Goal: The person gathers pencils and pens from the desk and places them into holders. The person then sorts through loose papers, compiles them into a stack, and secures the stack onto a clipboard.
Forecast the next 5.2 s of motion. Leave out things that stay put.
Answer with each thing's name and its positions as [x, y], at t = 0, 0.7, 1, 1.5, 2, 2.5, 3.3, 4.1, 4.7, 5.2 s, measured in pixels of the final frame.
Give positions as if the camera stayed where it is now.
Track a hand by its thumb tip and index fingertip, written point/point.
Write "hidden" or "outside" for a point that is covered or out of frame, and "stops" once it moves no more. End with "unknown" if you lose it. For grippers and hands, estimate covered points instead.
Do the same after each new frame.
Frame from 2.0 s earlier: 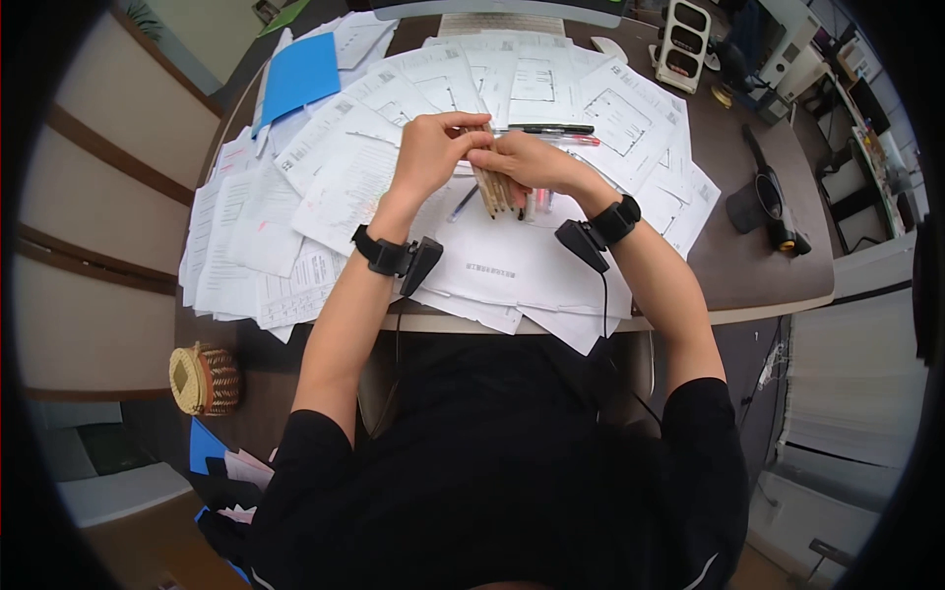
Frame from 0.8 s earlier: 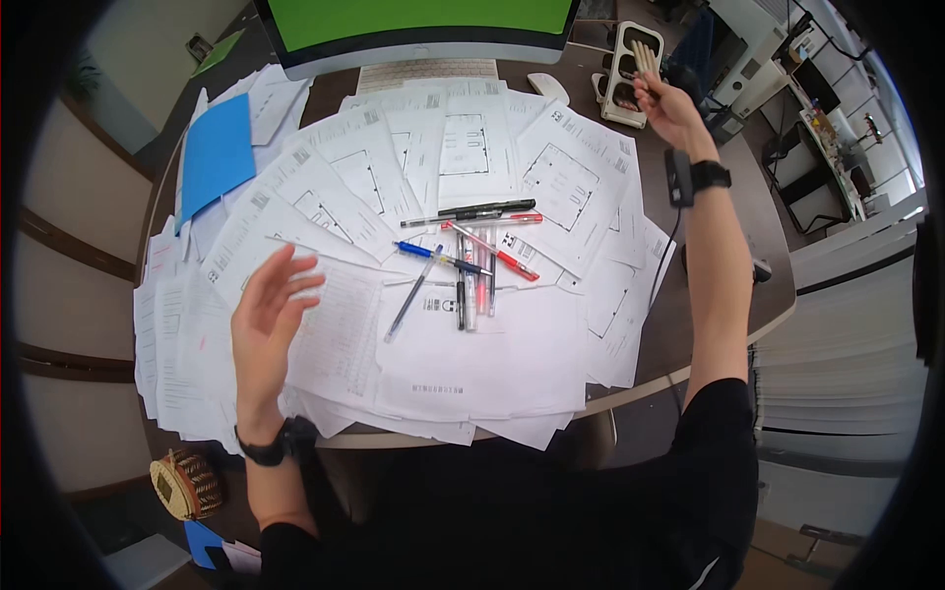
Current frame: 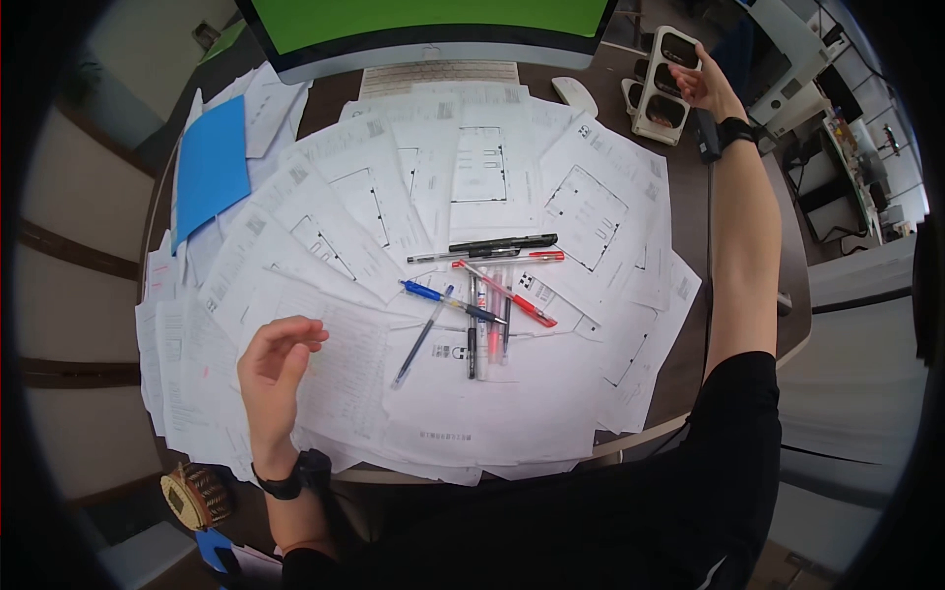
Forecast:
left hand: [306, 346]/[308, 323] [311, 403]/[314, 385] [367, 485]/[372, 473] [386, 383]/[394, 370] [374, 361]/[378, 346] [367, 357]/[372, 344] [453, 307]/[402, 312] [397, 309]/[374, 298] [453, 301]/[443, 290] [490, 326]/[461, 313]
right hand: [693, 47]/[673, 66] [692, 99]/[673, 109] [668, 175]/[640, 193] [580, 316]/[570, 330] [568, 315]/[566, 338] [564, 316]/[561, 337] [531, 313]/[533, 297] [547, 304]/[549, 308] [543, 311]/[551, 324] [542, 311]/[550, 323]

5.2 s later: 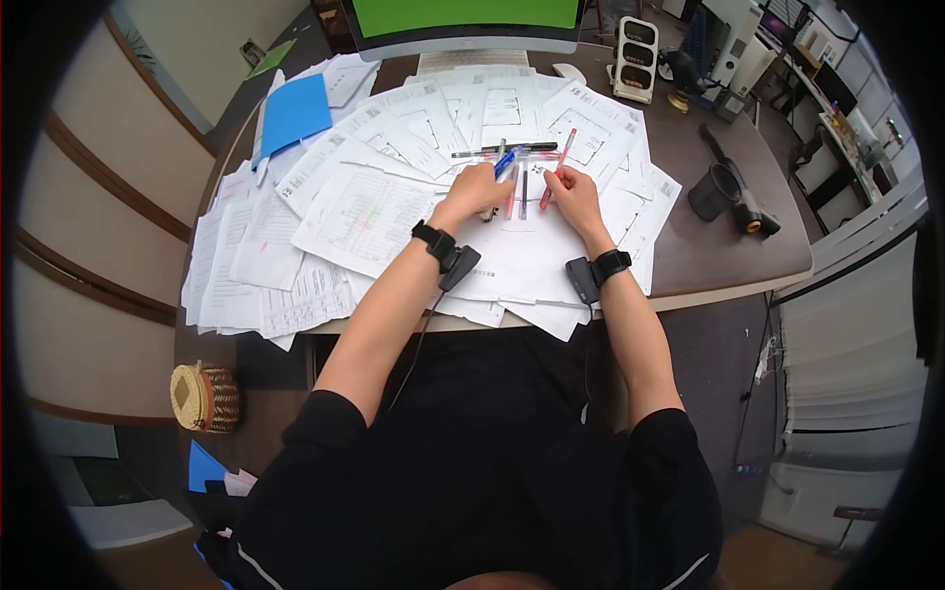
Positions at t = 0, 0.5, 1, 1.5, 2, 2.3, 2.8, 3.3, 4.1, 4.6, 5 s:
bunch of assorted pens: [505, 177] [448, 174] [435, 183] [436, 187] [438, 189] [437, 186] [446, 182] [449, 187] [483, 175] [474, 171] [465, 166]
left hand: [510, 189]/[489, 189] [477, 177]/[472, 162] [464, 178]/[465, 178] [456, 172]/[463, 167] [455, 175]/[454, 175] [459, 176]/[455, 164] [455, 176]/[454, 166] [462, 189]/[476, 176] [503, 178]/[503, 170] [499, 181]/[484, 157] [484, 194]/[486, 179]
right hand: [547, 174]/[555, 191] [485, 203]/[488, 202] [508, 200]/[533, 199] [483, 196]/[500, 193] [503, 155]/[505, 136] [521, 153]/[519, 148] [473, 183]/[471, 174] [463, 200]/[471, 181] [490, 194]/[486, 166] [487, 201]/[506, 157] [444, 184]/[465, 138]

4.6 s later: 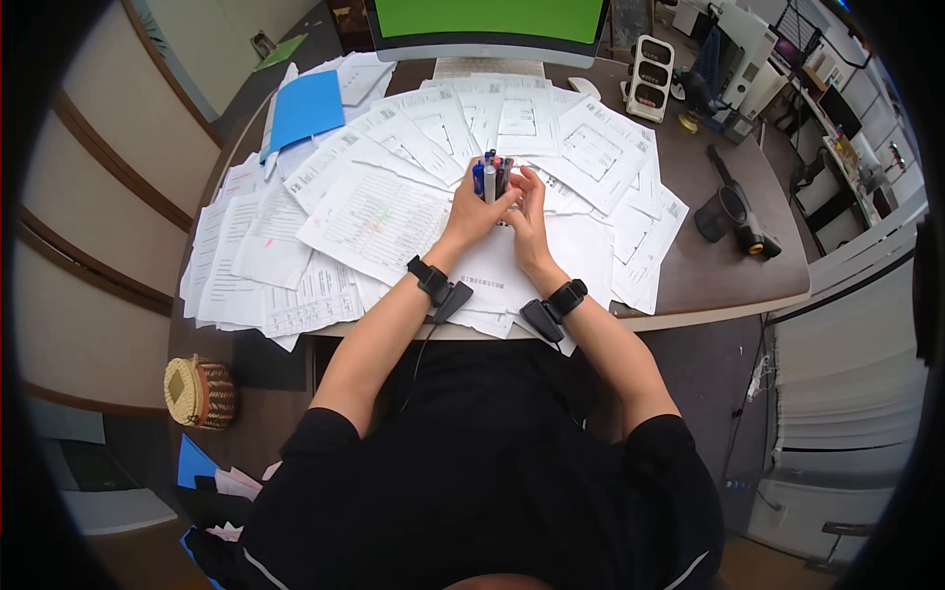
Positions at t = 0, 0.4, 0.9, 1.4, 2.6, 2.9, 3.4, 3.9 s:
bunch of assorted pens: [493, 181] [485, 176] [496, 176] [500, 181] [753, 176] [749, 179] [729, 185] hidden
left hand: [515, 193]/[501, 168] [499, 204]/[501, 190] [507, 209]/[502, 189] [516, 209]/[496, 163] [512, 210]/[502, 173] [511, 209]/[505, 177] stops
right hand: [503, 212]/[523, 169] [463, 193]/[485, 147] [473, 183]/[491, 175] [482, 183]/[498, 177] [738, 163]/[743, 173] [732, 167]/[739, 173] [713, 185]/[727, 184] [723, 142]/[732, 134]

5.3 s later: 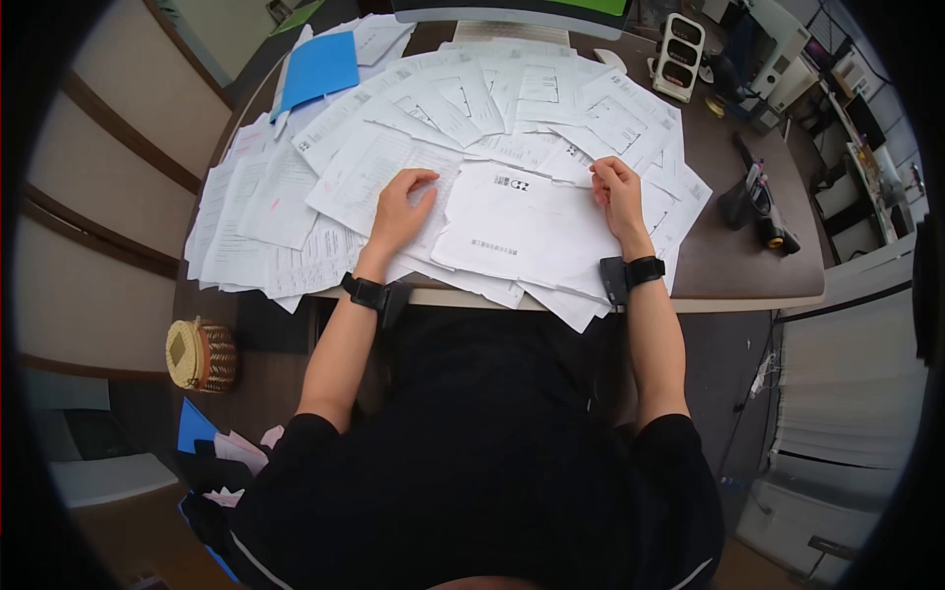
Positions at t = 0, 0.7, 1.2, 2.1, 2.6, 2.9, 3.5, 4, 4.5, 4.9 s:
right hand: [598, 164]/[591, 172] [598, 164]/[592, 173] [593, 165]/[588, 174] [576, 171]/[574, 181] [577, 172]/[575, 180] [577, 173]/[575, 183] [578, 171]/[575, 181] [577, 172]/[575, 179] [576, 171]/[574, 180] [553, 187]/[559, 167]

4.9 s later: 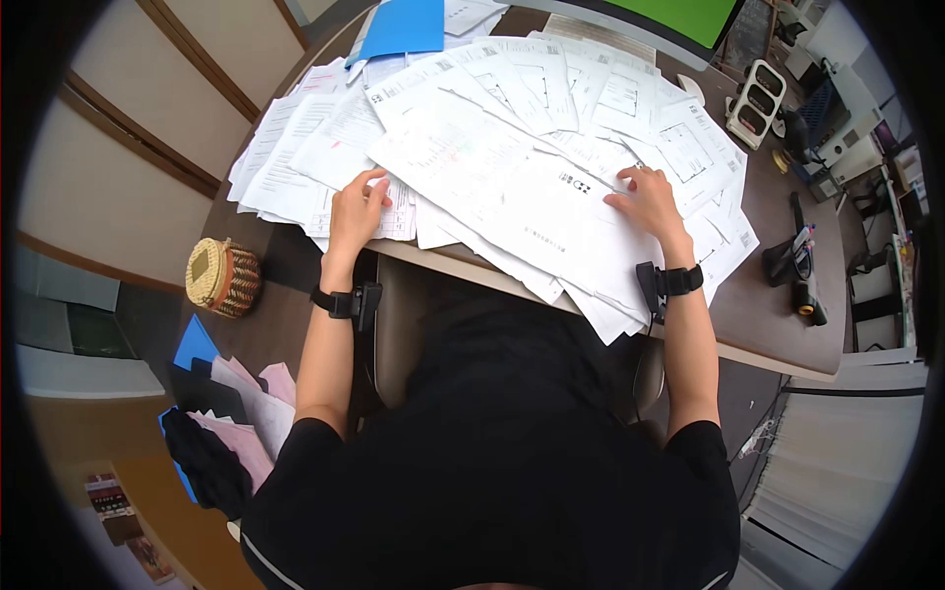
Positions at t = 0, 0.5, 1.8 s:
white sheet with black logo: [569, 223] [577, 195] [645, 148]
printed sheet with colored highlights: [449, 155] [449, 155] [519, 88]
left hand: [386, 186]/[387, 172] [419, 169]/[391, 141] [493, 126]/[476, 87]
right hand: [614, 197]/[624, 180] [624, 180]/[635, 179] [625, 149]/[622, 137]

